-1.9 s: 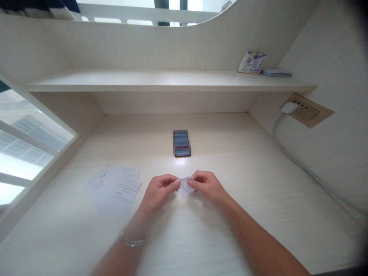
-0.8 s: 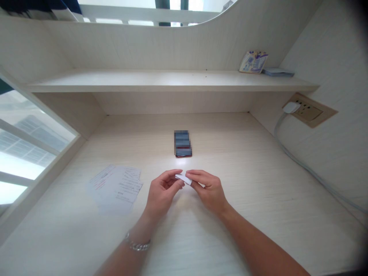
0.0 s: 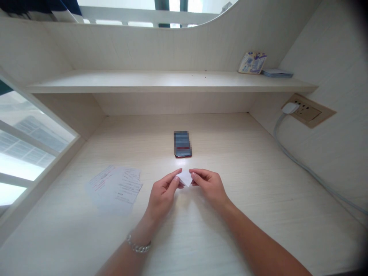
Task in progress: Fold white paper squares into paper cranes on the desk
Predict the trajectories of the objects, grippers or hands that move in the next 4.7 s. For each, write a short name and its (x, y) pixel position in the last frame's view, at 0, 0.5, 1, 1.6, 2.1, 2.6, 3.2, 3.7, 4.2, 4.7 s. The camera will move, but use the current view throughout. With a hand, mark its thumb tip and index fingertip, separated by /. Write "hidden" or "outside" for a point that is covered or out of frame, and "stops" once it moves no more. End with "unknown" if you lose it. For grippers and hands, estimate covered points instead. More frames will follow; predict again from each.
folded white origami paper: (185, 179) (183, 178) (183, 178) (184, 181) (181, 186) (182, 185) (179, 185) (182, 181) (184, 183) (178, 180)
left hand: (179, 179)/(182, 170) (177, 179)/(179, 170) (178, 177)/(181, 170) (183, 185)/(184, 179) (185, 186)/(184, 180) (183, 181)/(186, 180) (182, 185)/(183, 177) (180, 184)/(182, 174) (182, 182)/(184, 176) (180, 179)/(178, 173)
right hand: (193, 174)/(189, 171) (192, 176)/(189, 172) (193, 176)/(189, 172) (192, 177)/(188, 175) (189, 179)/(186, 180) (189, 180)/(186, 180) (192, 176)/(189, 175) (192, 188)/(182, 178) (190, 180)/(186, 174) (185, 186)/(183, 180)

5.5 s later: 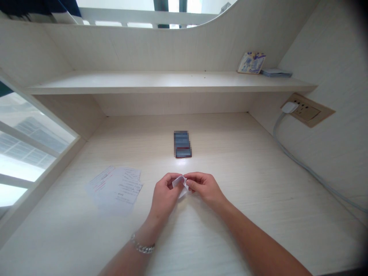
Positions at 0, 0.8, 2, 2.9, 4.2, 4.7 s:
folded white origami paper: (181, 185) (185, 181) (184, 181) (184, 183) (184, 190) (186, 196)
left hand: (185, 181)/(183, 178) (188, 183)/(187, 175) (189, 185)/(187, 172) (191, 186)/(187, 174) (188, 184)/(189, 183) (191, 190)/(190, 195)
right hand: (186, 182)/(183, 178) (191, 177)/(187, 177) (192, 177)/(187, 176) (189, 180)/(188, 178) stops

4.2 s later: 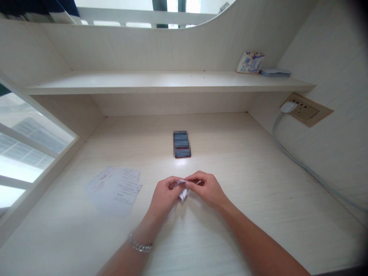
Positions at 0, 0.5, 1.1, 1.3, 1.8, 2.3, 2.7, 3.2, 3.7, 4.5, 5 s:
folded white origami paper: (183, 190) (185, 196) (186, 197) (187, 197) (183, 186) (183, 185) (182, 185) (185, 180) (187, 180) (189, 177) (188, 176)
left hand: (188, 184)/(188, 183) (190, 190)/(189, 195) (190, 194)/(188, 199) (190, 194)/(189, 199) (184, 180)/(184, 177) (185, 186)/(187, 176) (188, 187)/(186, 176) stops
right hand: (187, 184)/(184, 181) (187, 183)/(184, 182) (187, 184)/(186, 183) (187, 185)/(187, 183) (189, 179)/(186, 177) (189, 184)/(188, 179) (189, 184)/(188, 180) (191, 179)/(190, 173) stops

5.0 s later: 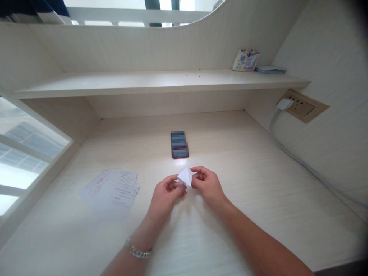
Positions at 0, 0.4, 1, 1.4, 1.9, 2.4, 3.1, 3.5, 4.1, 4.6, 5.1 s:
folded white origami paper: (186, 177) (186, 176) (186, 177) (185, 177) (184, 179) (185, 179) (182, 182) (182, 182) (180, 184) (184, 182) (188, 184)
left hand: (187, 188)/(185, 178) (187, 188)/(186, 178) (184, 187)/(186, 178) (186, 188)/(186, 178) (187, 189)/(186, 179) (187, 192)/(188, 182) (185, 187)/(182, 173) (182, 185)/(181, 174) (182, 185)/(181, 176) (178, 178)/(182, 176) (183, 183)/(186, 180)
right hand: (190, 179)/(190, 172) (190, 178)/(190, 172) (190, 178)/(191, 171) (190, 179)/(190, 172) (189, 181)/(189, 173) (190, 181)/(189, 173) (187, 183)/(187, 177) (188, 182)/(184, 174) (187, 184)/(180, 177) (187, 179)/(184, 178) (186, 183)/(186, 183)

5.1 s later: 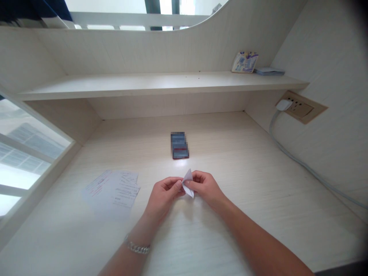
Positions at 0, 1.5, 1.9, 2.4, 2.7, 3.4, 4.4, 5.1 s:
folded white origami paper: (188, 184) (182, 185) (182, 187) (186, 194) (187, 197) (189, 201) (188, 201) (183, 187)
left hand: (183, 183)/(186, 180) (182, 183)/(181, 182) (182, 183)/(183, 183) (188, 188)/(188, 190) (188, 190)/(188, 193) (191, 197)/(189, 202) (190, 196)/(190, 201) (183, 183)/(184, 183)

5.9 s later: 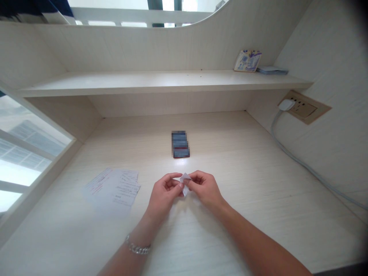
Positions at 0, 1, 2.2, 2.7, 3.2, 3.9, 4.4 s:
folded white origami paper: (185, 183) (186, 181) (189, 178) (190, 177) (189, 178) (187, 180) (185, 184)
left hand: (186, 184)/(183, 176) (188, 187)/(186, 178) (187, 186)/(187, 190) (189, 191)/(187, 189) (190, 188)/(191, 194) (187, 186)/(188, 192) (184, 183)/(184, 192)
right hand: (185, 181)/(185, 181) (188, 179)/(186, 178) (191, 175)/(189, 174) (191, 173)/(191, 174) (191, 175)/(190, 175) (187, 178)/(187, 178) (185, 181)/(186, 181)

